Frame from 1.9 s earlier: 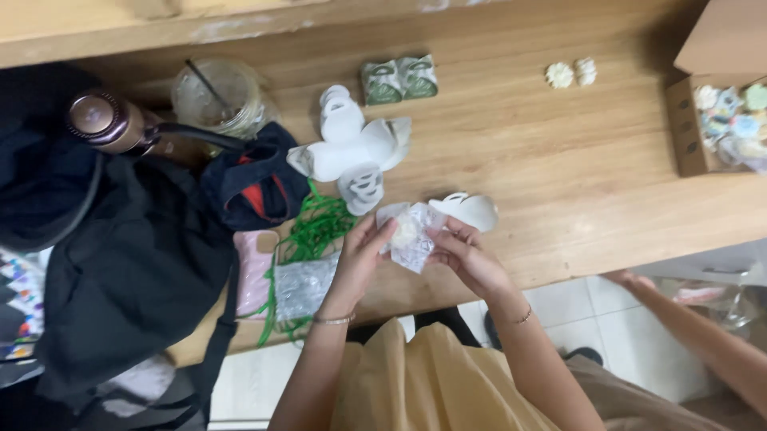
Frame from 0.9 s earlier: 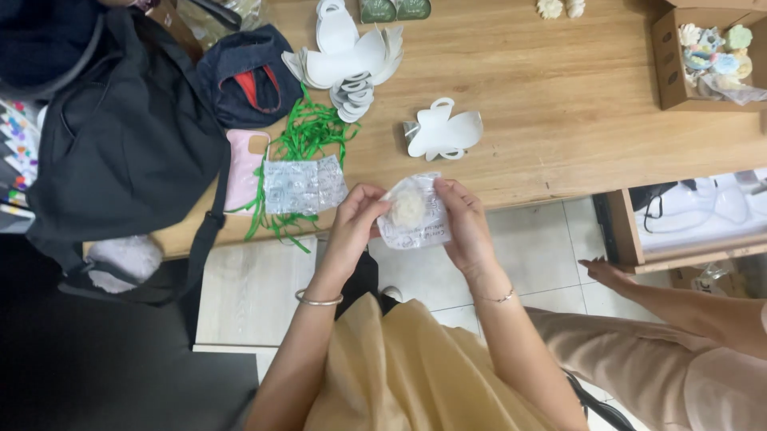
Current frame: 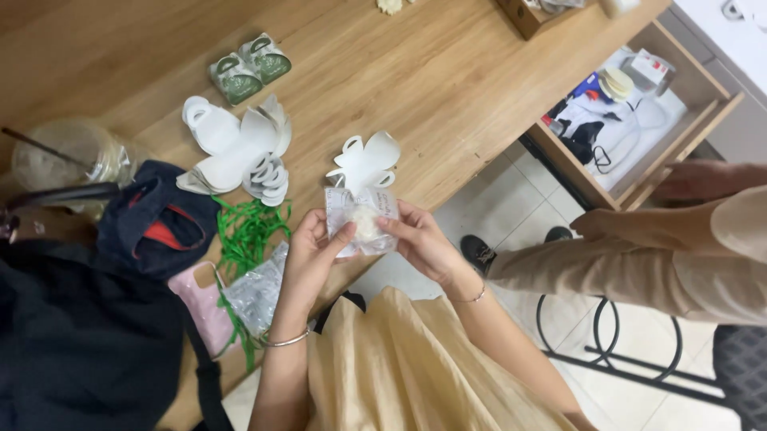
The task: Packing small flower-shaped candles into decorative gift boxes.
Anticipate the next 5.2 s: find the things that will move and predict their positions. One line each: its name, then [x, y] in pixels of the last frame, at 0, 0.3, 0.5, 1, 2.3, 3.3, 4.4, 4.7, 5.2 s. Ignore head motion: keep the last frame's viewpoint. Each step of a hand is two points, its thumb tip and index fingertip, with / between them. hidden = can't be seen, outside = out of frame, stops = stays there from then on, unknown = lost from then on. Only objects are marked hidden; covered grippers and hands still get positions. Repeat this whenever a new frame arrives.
cream flower candle: [364, 223] [328, 201] [309, 194] [262, 149] [303, 148] [389, 195] [340, 112] [309, 96] [297, 75]
clear bag with printed slip: [361, 221] [331, 198] [313, 195] [271, 149] [291, 150] [325, 273] [267, 174] [249, 179] [245, 166]
left hand: [349, 225]/[343, 217] [323, 206]/[322, 185] [312, 198]/[311, 182] [277, 157]/[251, 145] [273, 154]/[266, 140] [318, 297]/[295, 283] [254, 187]/[244, 166] [237, 188]/[231, 170] [235, 177]/[225, 158]
right hand: [385, 219]/[371, 207] [351, 194]/[343, 186] [327, 188]/[315, 184] [319, 119]/[305, 125] [325, 148]/[316, 133] [404, 187]/[370, 186] [369, 89]/[326, 101] [335, 70]/[292, 79] [323, 50]/[280, 68]

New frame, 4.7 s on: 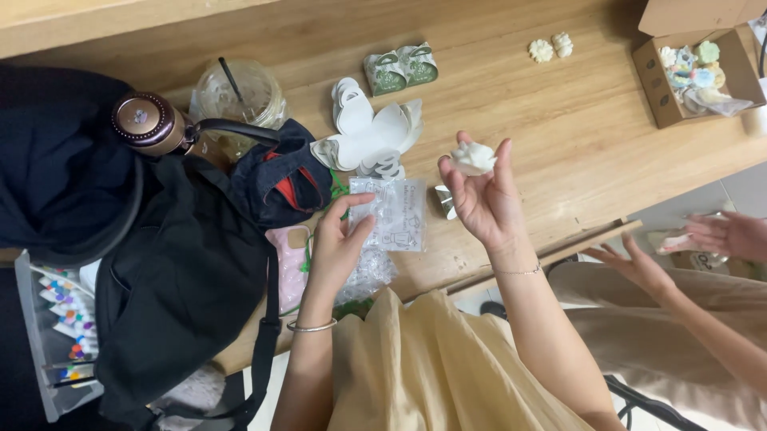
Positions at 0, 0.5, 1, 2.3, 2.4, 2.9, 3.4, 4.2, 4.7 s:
cream flower candle: [473, 158] [472, 133] [508, 95] [540, 101] [538, 103] [551, 113] [552, 98] [530, 120] [528, 112]
clear bag with printed slip: [387, 214] [384, 200] [413, 185] [427, 195] [429, 195] [435, 198] [435, 198] [414, 200] [396, 187]
left hand: [374, 219]/[373, 200] [372, 207]/[369, 186] [402, 194]/[398, 174] [417, 202]/[413, 184] [418, 201]/[415, 183] [424, 202]/[422, 186] [424, 202]/[423, 186] [403, 204]/[403, 188] [384, 193]/[385, 174]
right hand: [510, 143]/[465, 138] [505, 120]/[461, 127] [524, 92]/[488, 90] [510, 127]/[541, 80] [515, 130]/[537, 85] [525, 134]/[536, 108] [568, 107]/[549, 80] [554, 123]/[509, 117] [546, 121]/[521, 97]

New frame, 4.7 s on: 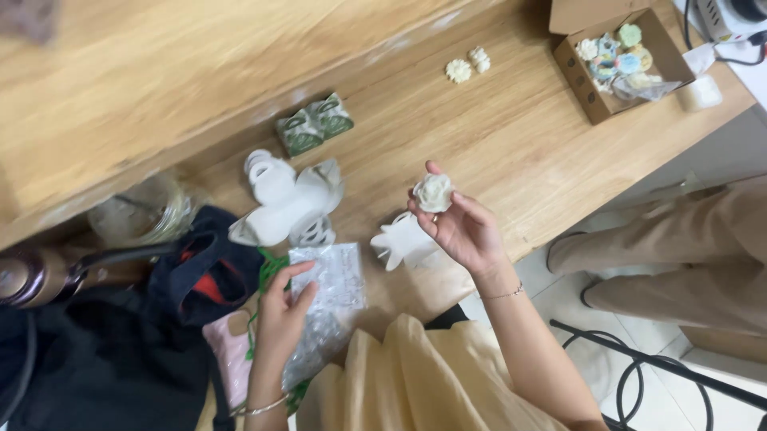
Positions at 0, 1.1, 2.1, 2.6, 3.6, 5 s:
cream flower candle: [433, 193] [471, 76] [488, 60] stops
clear bag with printed slip: [328, 277] [422, 218] [446, 242] [392, 268] [362, 307] [271, 334]
left hand: [317, 286]/[314, 266] [440, 203]/[422, 187] [462, 231]/[429, 197] [379, 268]/[362, 273] [333, 316]/[315, 301] [268, 340]/[231, 353]
right hand: [458, 191]/[431, 165] [480, 64]/[481, 66] [462, 225]/[446, 208] [402, 227]/[400, 207] [361, 278]/[344, 263] [423, 228]/[423, 235]

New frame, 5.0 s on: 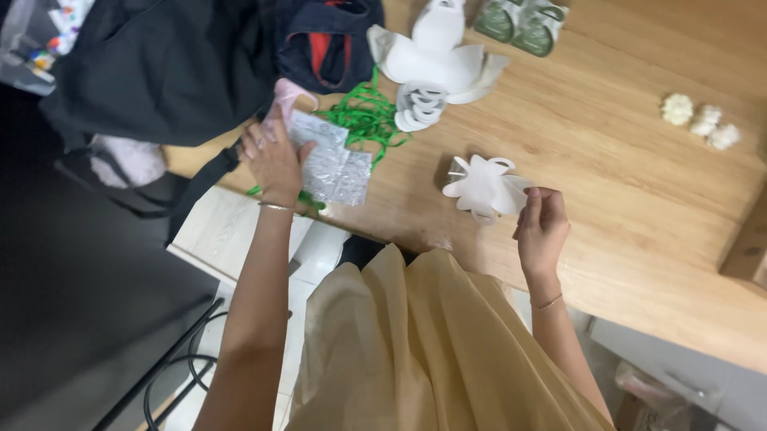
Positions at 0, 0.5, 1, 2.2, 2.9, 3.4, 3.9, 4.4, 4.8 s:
clear bag with printed slip: [316, 146] [328, 168] stops
unfolded petal-flap gift box: [485, 187] [492, 196] [502, 58] [440, 70] stops
green and white gift box: [539, 28] [539, 28] [539, 28] [579, 69] [490, 197] [500, 193] [504, 203] [498, 199] [500, 195]
left hand: [320, 142]/[286, 121] [370, 178]/[356, 146] [429, 118]/[431, 86] [449, 126]/[452, 118] [474, 198]/[468, 197] [495, 194]/[489, 194] [492, 192]/[484, 192] [492, 193]/[485, 193] [495, 194]/[489, 178]
right hand: [535, 190]/[526, 197] [489, 228]/[494, 205] [497, 118]/[493, 87] [554, 75]/[555, 67] [499, 200]/[503, 194] [498, 205]/[514, 189] [536, 217]/[541, 204] [504, 199]/[505, 202] [504, 199]/[501, 199]

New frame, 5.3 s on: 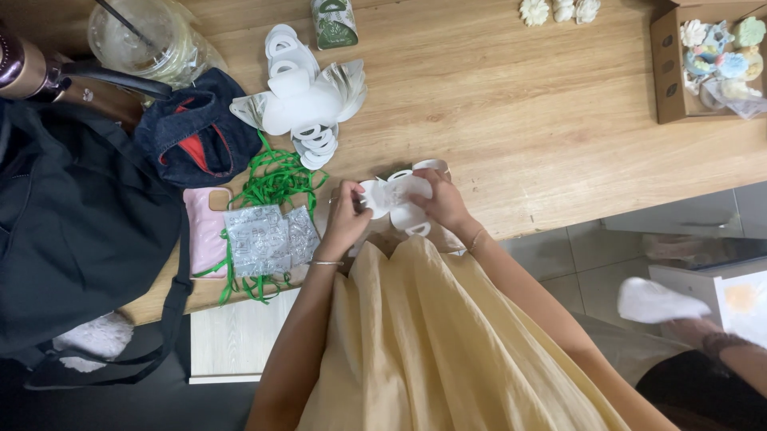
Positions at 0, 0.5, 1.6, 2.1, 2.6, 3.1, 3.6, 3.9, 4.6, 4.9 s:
green and white gift box: [395, 199] [381, 202] [389, 200] [381, 219] stops
clear bag with printed slip: [405, 192] [387, 203] [428, 166] [416, 183] [416, 187] [412, 210] [425, 170] [410, 171] [407, 169] [410, 175]
pale pink flower candle: hidden hidden [428, 168] [416, 178] [417, 184] [408, 207] [428, 163] [415, 166] [417, 167] [420, 169]
left hand: [371, 208]/[361, 189] [355, 200]/[341, 177] [359, 170]/[348, 148] [397, 162]/[400, 160] [401, 182]/[386, 161] [422, 186]/[403, 128] [417, 179]/[410, 159] [402, 174]/[391, 158] [390, 168]/[387, 157] [393, 172]/[390, 160]
right hand: [411, 193]/[416, 172] [402, 193]/[410, 192] [463, 162]/[457, 164] [446, 165]/[441, 168] [444, 165]/[438, 168] [416, 205]/[407, 192] [456, 144]/[441, 138] [453, 163]/[459, 156] [450, 175]/[437, 158] [419, 204]/[422, 155]

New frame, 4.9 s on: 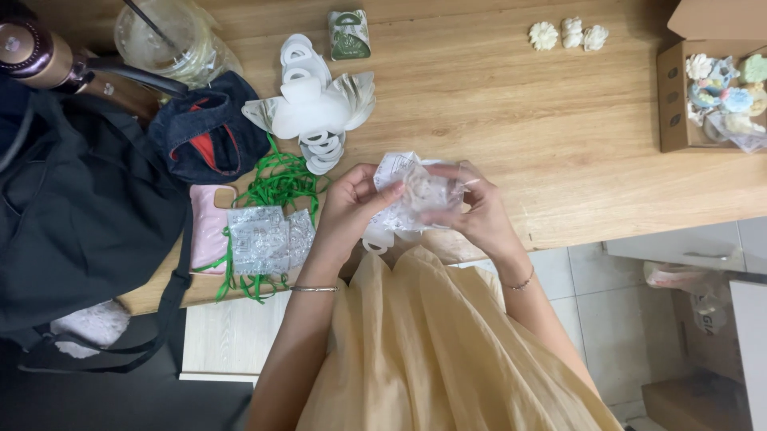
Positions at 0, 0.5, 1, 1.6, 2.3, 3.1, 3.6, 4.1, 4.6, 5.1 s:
clear bag with printed slip: [413, 192] [421, 199] [345, 220] [389, 241] [403, 238] [380, 234] [395, 250] [413, 262] [401, 265] [396, 244]
pale pink flower candle: [424, 187] [436, 192] [453, 169] [432, 156] [413, 149] [424, 140] [439, 153] [453, 177] [454, 189] [446, 167]
left hand: [398, 188]/[395, 176] [401, 198]/[396, 189] [319, 198]/[325, 189] [439, 202]/[408, 133] [432, 166]/[405, 121] [390, 138]/[432, 143] [432, 173]/[428, 151] [452, 202]/[444, 154] [464, 219]/[450, 155] [434, 158]/[447, 174]
right hand: [421, 220]/[426, 173] [431, 220]/[436, 176] [458, 204]/[459, 144] [465, 182]/[450, 128] [461, 172]/[412, 161] [458, 184]/[448, 141] [470, 176]/[446, 148] [483, 170]/[454, 153] [478, 175]/[453, 168] [468, 188]/[456, 175]

